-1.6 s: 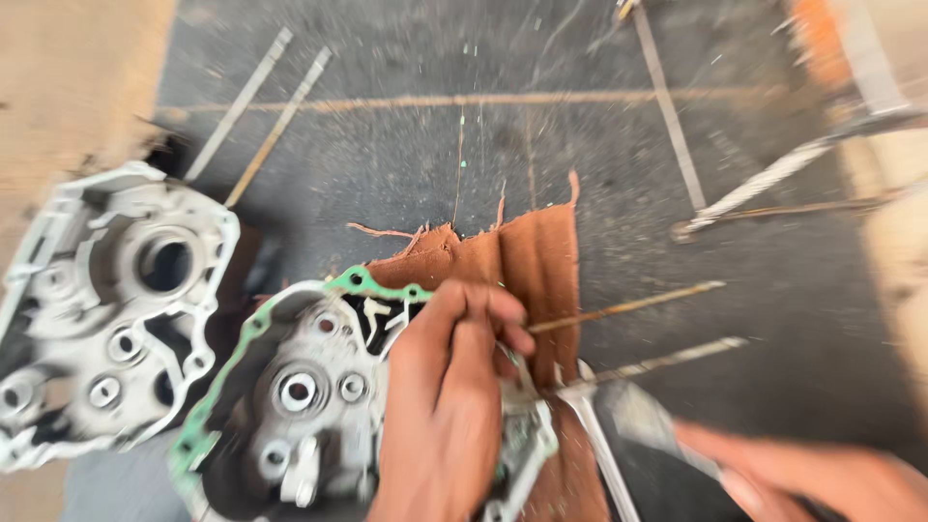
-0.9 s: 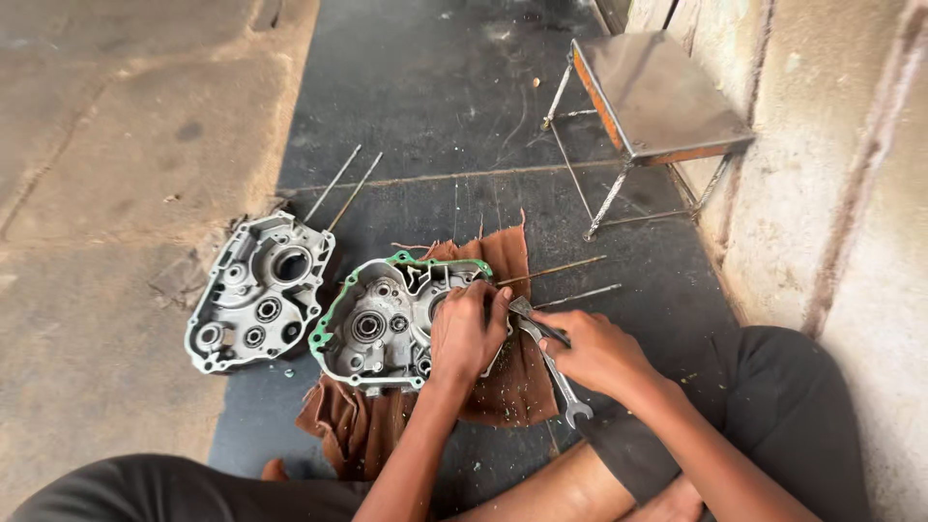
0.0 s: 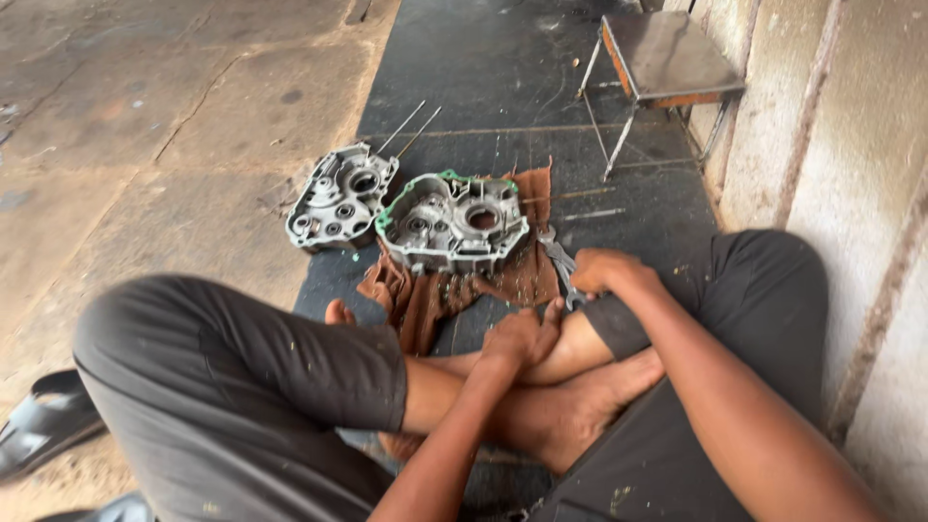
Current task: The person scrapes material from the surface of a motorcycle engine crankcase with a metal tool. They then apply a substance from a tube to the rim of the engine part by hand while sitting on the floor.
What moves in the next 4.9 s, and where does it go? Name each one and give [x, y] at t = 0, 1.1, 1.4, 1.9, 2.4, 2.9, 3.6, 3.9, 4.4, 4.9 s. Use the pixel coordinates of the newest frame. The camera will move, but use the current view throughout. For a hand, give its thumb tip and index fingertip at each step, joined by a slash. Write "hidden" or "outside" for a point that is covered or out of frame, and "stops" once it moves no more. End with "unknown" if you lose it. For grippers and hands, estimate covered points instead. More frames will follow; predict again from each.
flat metal scraper: [568, 265] [544, 278] [550, 225] [553, 172] [556, 197] [550, 189] [553, 200] [552, 199] [550, 200] [553, 186]
crankcase half with green gasket: [452, 222] [452, 222] [452, 222] [433, 205] [434, 207] [436, 212] [432, 216] [431, 214] [435, 216] [436, 207]
left hand: [557, 300]/[534, 322] [530, 353]/[516, 359] [497, 212]/[479, 199] [496, 188]/[496, 214] [496, 217]/[507, 204] [504, 253]/[509, 193] [492, 247]/[505, 203] [494, 242]/[504, 201] [497, 257]/[506, 201] [503, 248]/[508, 188]
right hand: [582, 282]/[592, 292] [532, 291]/[539, 294] [545, 223]/[539, 240] [582, 156]/[550, 186] [588, 182]/[553, 209] [572, 174]/[548, 208] [571, 185]/[550, 215] [570, 190]/[543, 215] [575, 184]/[545, 203] [584, 161]/[556, 183]

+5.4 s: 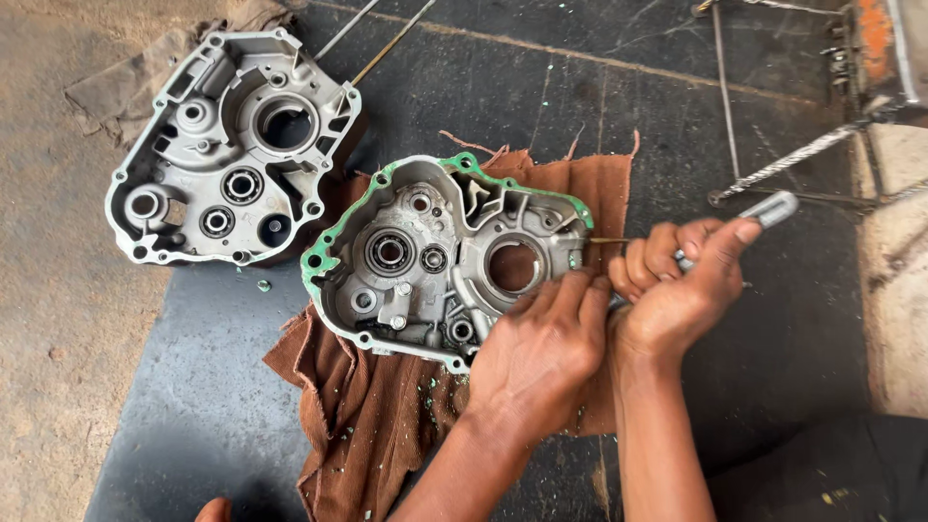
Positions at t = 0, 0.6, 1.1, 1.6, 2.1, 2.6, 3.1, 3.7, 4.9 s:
flat metal scraper: [693, 257] [687, 274] [698, 240] [691, 233] [693, 232] [699, 238] [708, 250] [694, 271] [703, 252]
left hand: [571, 342]/[596, 276] [578, 327]/[588, 276] [569, 362]/[600, 286] [575, 355]/[609, 280] [579, 340]/[604, 301] [581, 336]/[605, 294] [591, 331]/[599, 304] [588, 330]/[615, 262] [586, 345]/[608, 267]
right hand: [768, 224]/[693, 250] [759, 260]/[684, 279] [767, 211]/[714, 219] [728, 193]/[680, 181] [722, 204]/[667, 223] [732, 208]/[678, 225] [741, 222]/[685, 239] [740, 241]/[690, 244] [730, 227]/[678, 246]

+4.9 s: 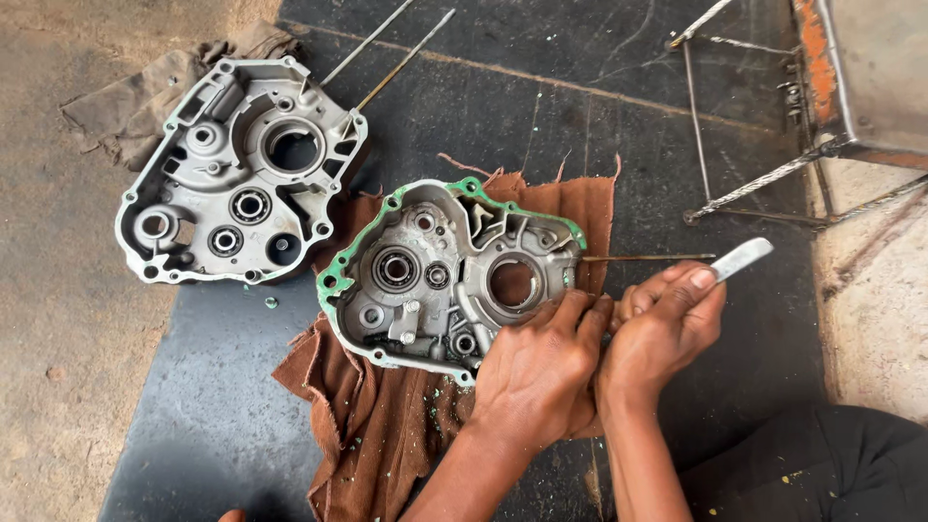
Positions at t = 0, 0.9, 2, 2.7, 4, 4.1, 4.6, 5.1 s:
flat metal scraper: [686, 289] [684, 311] [666, 268] [671, 261] [679, 300] [681, 304] [718, 306] [674, 292]
crankcase half with green gasket: [451, 283] [459, 275] [460, 289] [465, 283] [460, 284] [460, 285] [458, 287] [456, 254]
left hand: [580, 370]/[601, 299] [575, 402]/[610, 306] [628, 396]/[605, 297] [583, 350]/[606, 297] [572, 347]/[615, 308] [577, 350]/[616, 314] [549, 347]/[599, 267] [525, 246]/[528, 232]
right hand: [709, 268]/[664, 282] [723, 295]/[674, 297] [692, 236]/[650, 251] [694, 235]/[648, 256] [712, 271]/[664, 283] [714, 282]/[666, 291] [767, 286]/[731, 282] [720, 276]/[686, 273]

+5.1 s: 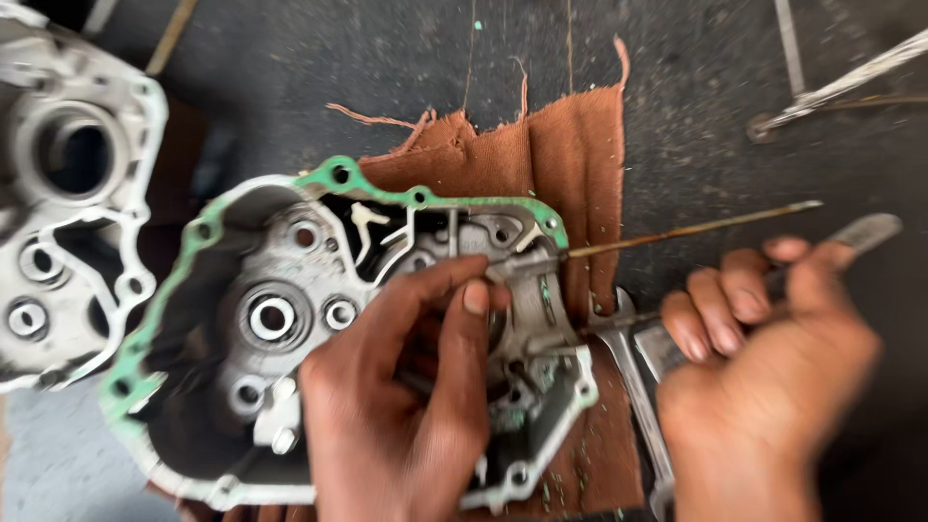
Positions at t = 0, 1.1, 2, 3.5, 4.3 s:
flat metal scraper: [766, 289] hidden [892, 349] [850, 347] [827, 314]
crankcase half with green gasket: [355, 341] [342, 337] [393, 447] [376, 416] [359, 394]
left hand: [478, 294]/[483, 261] [482, 362]/[485, 336] outside/[586, 402] [565, 477]/[562, 394] [552, 478]/[554, 381]
right hand: [855, 251]/[788, 257] [832, 311]/[799, 314] outside/[864, 311] outside/[842, 309] outside/[835, 325]

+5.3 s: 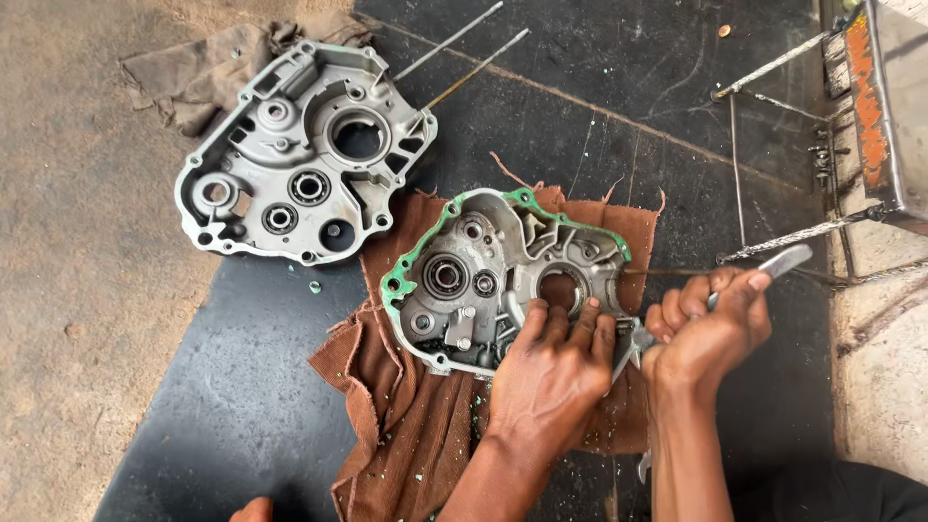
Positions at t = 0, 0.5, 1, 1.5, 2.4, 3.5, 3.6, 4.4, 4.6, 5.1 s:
flat metal scraper: [719, 297] [728, 308] [729, 305] [726, 307] [717, 296] [709, 268] [701, 274] [708, 283] stops
left hand: [580, 363]/[598, 308] [579, 366]/[593, 309] [581, 360]/[597, 307] [583, 363]/[598, 310] [582, 353]/[592, 308] [584, 410]/[602, 318] [583, 410]/[603, 318] [574, 400]/[596, 308] [575, 407]/[597, 315] [582, 406]/[598, 316]
right hand: [778, 273]/[718, 288] [777, 280]/[720, 296] [790, 288]/[727, 303] [785, 293]/[722, 306] [777, 272]/[718, 287] [757, 238]/[698, 264] [751, 239]/[692, 266] [767, 249]/[702, 273] [772, 260]/[708, 283] [773, 257]/[711, 277]

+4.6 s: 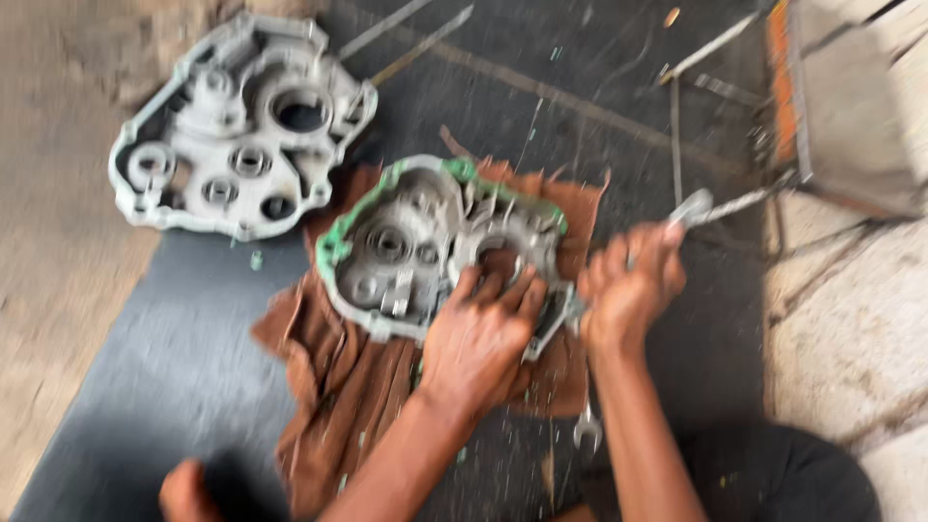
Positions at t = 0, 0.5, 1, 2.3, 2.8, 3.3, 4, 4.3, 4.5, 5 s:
flat metal scraper: [638, 254] [636, 257] [628, 276] [684, 263] [720, 271] [682, 280] [466, 142] [446, 144] [446, 142] [468, 161]
crankcase half with green gasket: [442, 257] [443, 263] [443, 266] [484, 254] [491, 280] [521, 332] [517, 304] [502, 287] [501, 284] [525, 296]
brown cloth rag: [409, 360] [409, 360] [409, 360] [409, 360] [446, 364] [474, 349] [474, 281] stops
left hand: [511, 374]/[531, 285] [518, 372]/[532, 285] [516, 372]/[534, 288] [377, 131]/[360, 213] [386, 175]/[348, 255] [353, 252]/[342, 326] [382, 265]/[407, 271] [378, 243]/[396, 243] [382, 244]/[402, 242] [403, 254]/[421, 255]
right hand: [685, 229]/[633, 253] [689, 227]/[636, 249] [684, 249]/[629, 267] [698, 246]/[682, 246] [762, 244]/[733, 244] [697, 247]/[680, 245] [479, 99]/[452, 130] [464, 95]/[434, 127] [467, 97]/[437, 130] [483, 105]/[456, 140]

